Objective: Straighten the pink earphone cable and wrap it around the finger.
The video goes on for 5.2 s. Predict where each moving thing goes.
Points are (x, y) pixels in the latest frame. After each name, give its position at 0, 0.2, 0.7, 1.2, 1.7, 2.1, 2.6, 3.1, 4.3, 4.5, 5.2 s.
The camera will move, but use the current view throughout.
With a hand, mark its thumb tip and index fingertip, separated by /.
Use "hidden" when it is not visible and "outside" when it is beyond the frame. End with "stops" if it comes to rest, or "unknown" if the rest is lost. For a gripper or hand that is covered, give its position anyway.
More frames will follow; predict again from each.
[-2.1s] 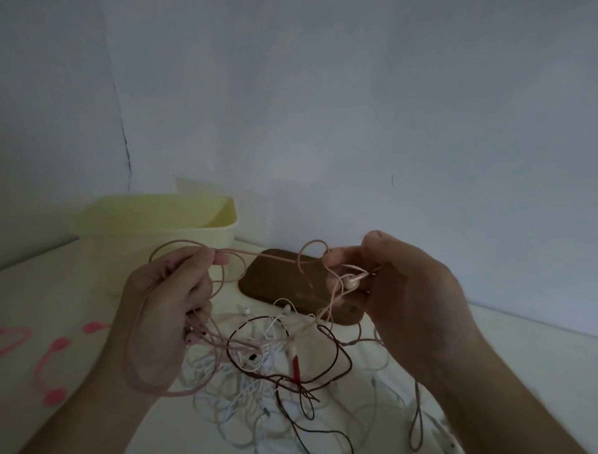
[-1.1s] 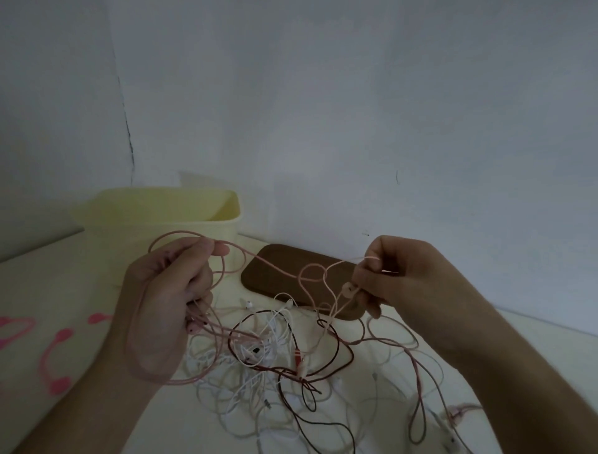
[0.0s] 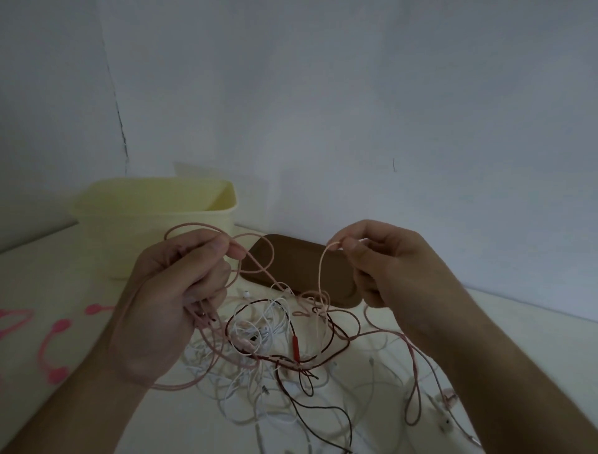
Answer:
pink earphone cable: (224, 281) (228, 281) (232, 284) (233, 285) (231, 280) (218, 262) (230, 215) (229, 250) (201, 215) (194, 214) (255, 244)
left hand: (220, 247)/(242, 260) (223, 247)/(241, 261) (221, 246)/(239, 261) (223, 246)/(241, 260) (221, 244)/(241, 255) (197, 230)/(220, 238) (175, 217)/(188, 228) (181, 226)/(195, 248) (171, 191)/(183, 192) (150, 197)/(143, 200) (260, 184)/(304, 160)
right hand: (350, 245)/(334, 254) (340, 261)/(322, 275) (339, 290)/(297, 299) (336, 301)/(302, 307) (307, 314)/(274, 286) (332, 265)/(325, 278) (436, 205)/(428, 215) (414, 220)/(419, 233) (373, 226)/(375, 253) (427, 209)/(440, 244) (303, 158)/(292, 186)

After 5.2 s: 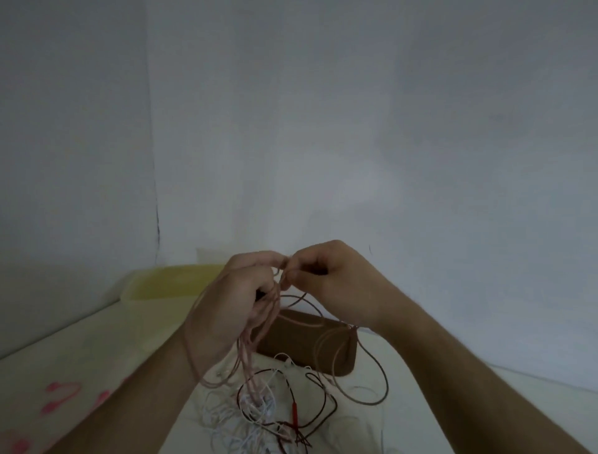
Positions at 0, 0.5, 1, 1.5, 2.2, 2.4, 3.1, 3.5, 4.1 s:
pink earphone cable: (262, 328) (271, 309) (210, 251) (188, 270) (286, 289) (284, 299) (232, 295) (249, 307) (274, 348)
left hand: (265, 287)/(292, 269) (280, 262)/(280, 297) (181, 232)/(180, 246) (145, 266)/(149, 272) (289, 241)/(297, 273) (300, 252)/(287, 299) (232, 257)/(242, 280) (240, 275)/(244, 282) (251, 371)/(271, 325)
right hand: (291, 270)/(284, 289) (301, 263)/(297, 278) (374, 277)/(370, 289) (465, 258)/(460, 260) (305, 247)/(298, 260) (301, 260)/(303, 277) (388, 260)/(403, 278) (437, 235)/(436, 241) (340, 289)/(332, 313)

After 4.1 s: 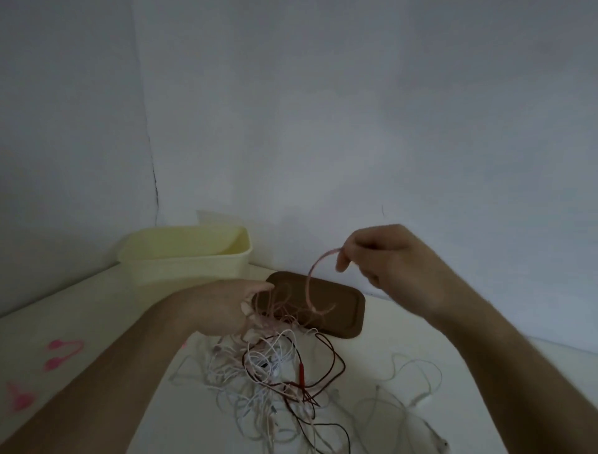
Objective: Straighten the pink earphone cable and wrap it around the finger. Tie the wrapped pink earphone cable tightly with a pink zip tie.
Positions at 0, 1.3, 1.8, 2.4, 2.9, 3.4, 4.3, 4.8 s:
pink earphone cable: (280, 309) (234, 332) (202, 322) (224, 339) (227, 322) (190, 304) (184, 295) (230, 324)
left hand: (256, 331)/(277, 286) (235, 284)/(251, 306) (202, 293)/(216, 282) (222, 320)/(238, 318) (204, 290)/(218, 297) (187, 283)/(204, 271) (169, 276)/(190, 261) (215, 294)/(216, 336)
right hand: (354, 247)/(345, 272) (240, 295)/(243, 310) (230, 297)/(226, 313) (212, 316)/(223, 318) (225, 289)/(231, 307) (198, 333)/(197, 330) (204, 323)/(204, 329) (218, 293)/(231, 303)

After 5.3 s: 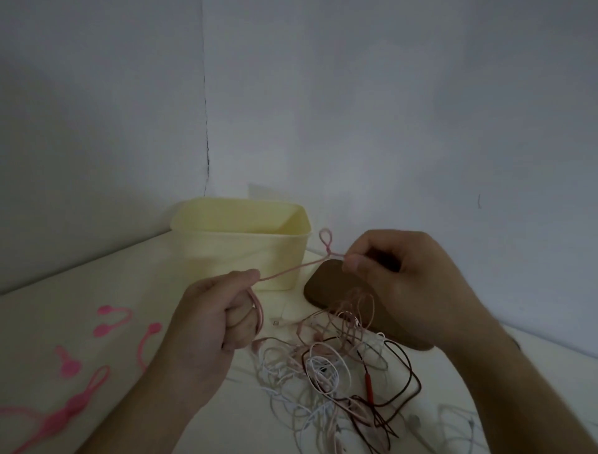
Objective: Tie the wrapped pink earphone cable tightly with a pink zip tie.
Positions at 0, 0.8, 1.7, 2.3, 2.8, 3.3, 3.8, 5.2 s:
pink earphone cable: (290, 273) (281, 314) (263, 288) (263, 282) (248, 279) (264, 301) (302, 317) (291, 282)
left hand: (259, 278)/(215, 309) (277, 285)/(246, 322) (250, 269)/(274, 259) (260, 280)/(274, 253) (237, 267)/(250, 242) (262, 279)/(283, 265) (293, 313)/(297, 326) (287, 260)/(257, 292)
right hand: (352, 257)/(352, 275) (285, 309)/(256, 278) (242, 308)/(272, 290) (267, 295)/(280, 312) (261, 331)/(266, 337) (270, 323)/(277, 330) (316, 290)/(307, 284) (335, 273)/(330, 276)

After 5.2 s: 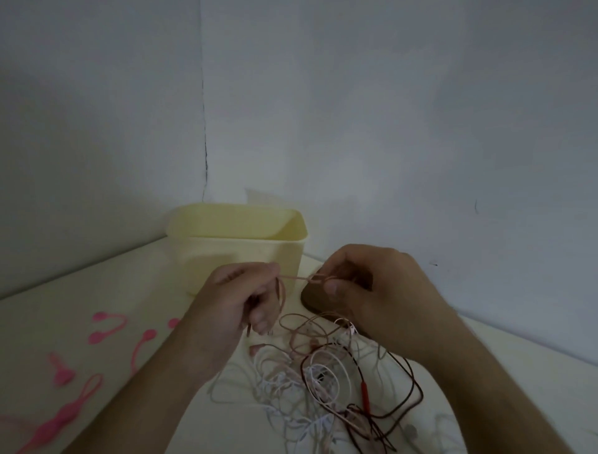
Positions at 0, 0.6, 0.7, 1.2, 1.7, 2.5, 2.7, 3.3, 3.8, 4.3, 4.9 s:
pink earphone cable: (285, 290) (289, 255) (288, 254) (302, 297) (277, 282) (296, 287) (297, 303) (274, 267) (315, 298) (270, 255) (305, 290)
left hand: (280, 268)/(250, 300) (246, 254)/(213, 288) (240, 253)/(218, 288) (291, 292)/(262, 304) (285, 287)/(262, 300) (285, 279)/(268, 305) (303, 283)/(259, 316) (275, 262)/(293, 252) (300, 278)/(313, 295) (281, 268)/(292, 240) (310, 287)/(286, 317)
right hand: (329, 281)/(324, 284) (428, 225)/(428, 248) (471, 220)/(467, 246) (364, 299)/(360, 257) (296, 300)/(301, 279) (337, 275)/(353, 304) (357, 256)/(362, 278) (284, 310)/(313, 335) (326, 270)/(336, 304) (292, 317)/(295, 329) (342, 292)/(334, 284)

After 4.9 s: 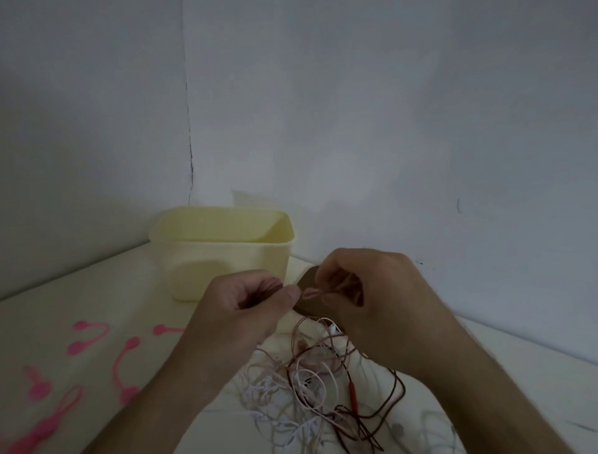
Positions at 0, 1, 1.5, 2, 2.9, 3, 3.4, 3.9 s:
pink earphone cable: (290, 293) (257, 282) (290, 317) (276, 294) (268, 295) (269, 296) (279, 305) (284, 305)
left hand: (295, 290)/(271, 320) (249, 265)/(218, 298) (299, 295)/(275, 323) (273, 275)/(244, 306) (264, 271)/(237, 303) (266, 273)/(234, 299) (279, 281)/(242, 316) (285, 285)/(252, 327)
right hand: (327, 293)/(319, 286) (525, 225)/(519, 248) (309, 305)/(270, 284) (368, 232)/(411, 254) (509, 221)/(511, 263) (501, 212)/(515, 262) (426, 271)/(414, 273) (338, 292)/(312, 281)

